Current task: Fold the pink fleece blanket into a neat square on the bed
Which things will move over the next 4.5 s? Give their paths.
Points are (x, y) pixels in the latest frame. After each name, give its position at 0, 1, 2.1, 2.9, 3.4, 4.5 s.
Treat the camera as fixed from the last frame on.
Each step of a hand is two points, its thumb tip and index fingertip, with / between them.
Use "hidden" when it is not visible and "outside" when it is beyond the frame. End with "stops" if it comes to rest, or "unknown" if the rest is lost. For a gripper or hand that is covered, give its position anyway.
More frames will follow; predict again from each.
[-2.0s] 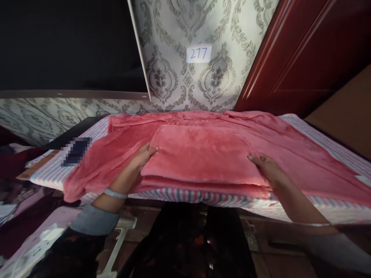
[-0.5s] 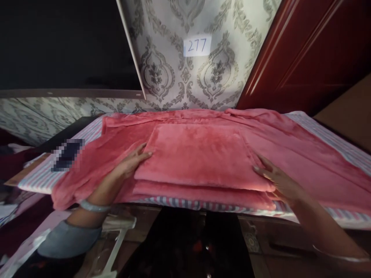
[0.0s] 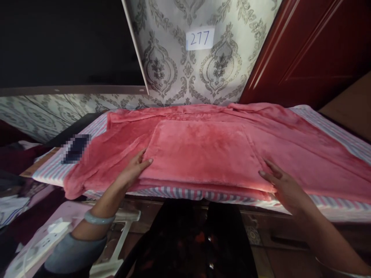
right hand: (258, 167)/(260, 156) (202, 170)/(202, 152) (206, 132)/(207, 125) (238, 137)/(242, 130) (208, 164)/(209, 150) (232, 188)/(240, 166)

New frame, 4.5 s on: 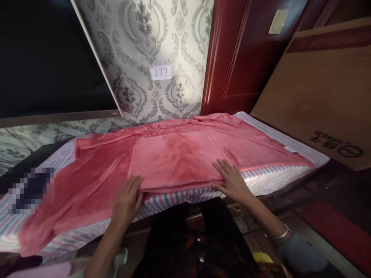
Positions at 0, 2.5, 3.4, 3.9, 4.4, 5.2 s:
folded pink fleece blanket: (178, 158) (177, 159) (177, 146) stops
left hand: (139, 189)/(144, 178) (140, 147)/(131, 137) (162, 140)/(157, 135) (168, 139)/(164, 134) (161, 139)/(158, 134) (178, 161)/(178, 150)
right hand: (211, 184)/(212, 164) (208, 141)/(208, 133) (208, 145)/(208, 138) (179, 137)/(182, 132) (185, 137)/(186, 132) (180, 158)/(179, 148)

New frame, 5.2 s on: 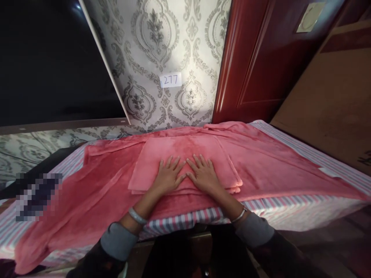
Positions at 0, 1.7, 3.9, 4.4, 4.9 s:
folded pink fleece blanket: (184, 161) (184, 161) (186, 173) stops
left hand: (185, 176)/(185, 163) (139, 186)/(140, 172) unknown
right hand: (187, 173)/(187, 160) (236, 187)/(228, 171) (224, 162)/(219, 163) (229, 174)/(223, 175) (233, 177)/(228, 177)

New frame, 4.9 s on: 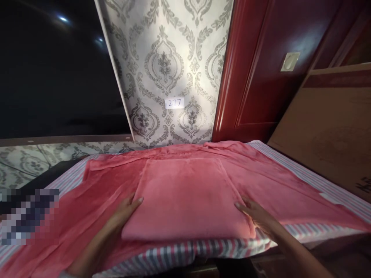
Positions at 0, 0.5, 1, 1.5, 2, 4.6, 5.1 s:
folded pink fleece blanket: (186, 195) (185, 195) (185, 195) (185, 195) (185, 195) (184, 196) (182, 172)
left hand: (138, 192)/(136, 190) (176, 160)/(173, 154) (170, 163)/(168, 165) (159, 162)/(158, 165) (153, 162)/(154, 165) (158, 162)/(156, 162) (128, 135)/(126, 130)
right hand: (235, 200)/(230, 200) (193, 159)/(193, 153) (199, 164)/(200, 163) (208, 162)/(208, 165) (209, 161)/(208, 165) (213, 159)/(214, 161) (240, 131)/(239, 129)

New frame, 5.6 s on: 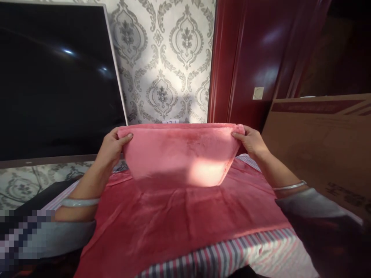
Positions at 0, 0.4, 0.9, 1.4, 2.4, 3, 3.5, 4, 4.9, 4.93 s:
folded pink fleece blanket: (181, 158) (182, 186) (182, 167) (184, 199) stops
left hand: (136, 136)/(130, 133) (138, 145)/(134, 143) (135, 176)/(130, 171) (135, 238)/(140, 227) (179, 212)/(178, 198) (173, 195)/(167, 185) (150, 212)/(149, 200) (185, 241)/(187, 219) (182, 233)/(192, 214) (182, 232)/(192, 213)
right hand: (229, 132)/(231, 130) (225, 143)/(226, 141) (234, 169)/(233, 165) (246, 225)/(239, 213) (196, 205)/(194, 192) (191, 185)/(192, 178) (210, 198)/(208, 189) (201, 240)/(195, 219) (229, 234)/(227, 212) (230, 234)/(227, 212)

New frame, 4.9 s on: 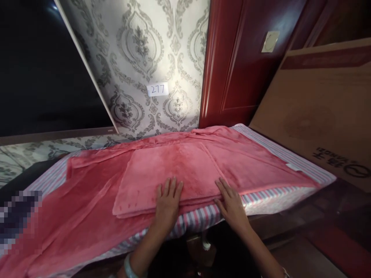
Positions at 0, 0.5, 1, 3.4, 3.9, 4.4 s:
folded pink fleece blanket: (171, 174) (173, 174) (192, 197) hidden hidden hidden
left hand: (172, 200)/(182, 184) (173, 186)/(180, 179) (207, 218)/(209, 203) unknown
right hand: (216, 198)/(216, 180) (224, 200)/(221, 191) (220, 200)/(209, 198) unknown

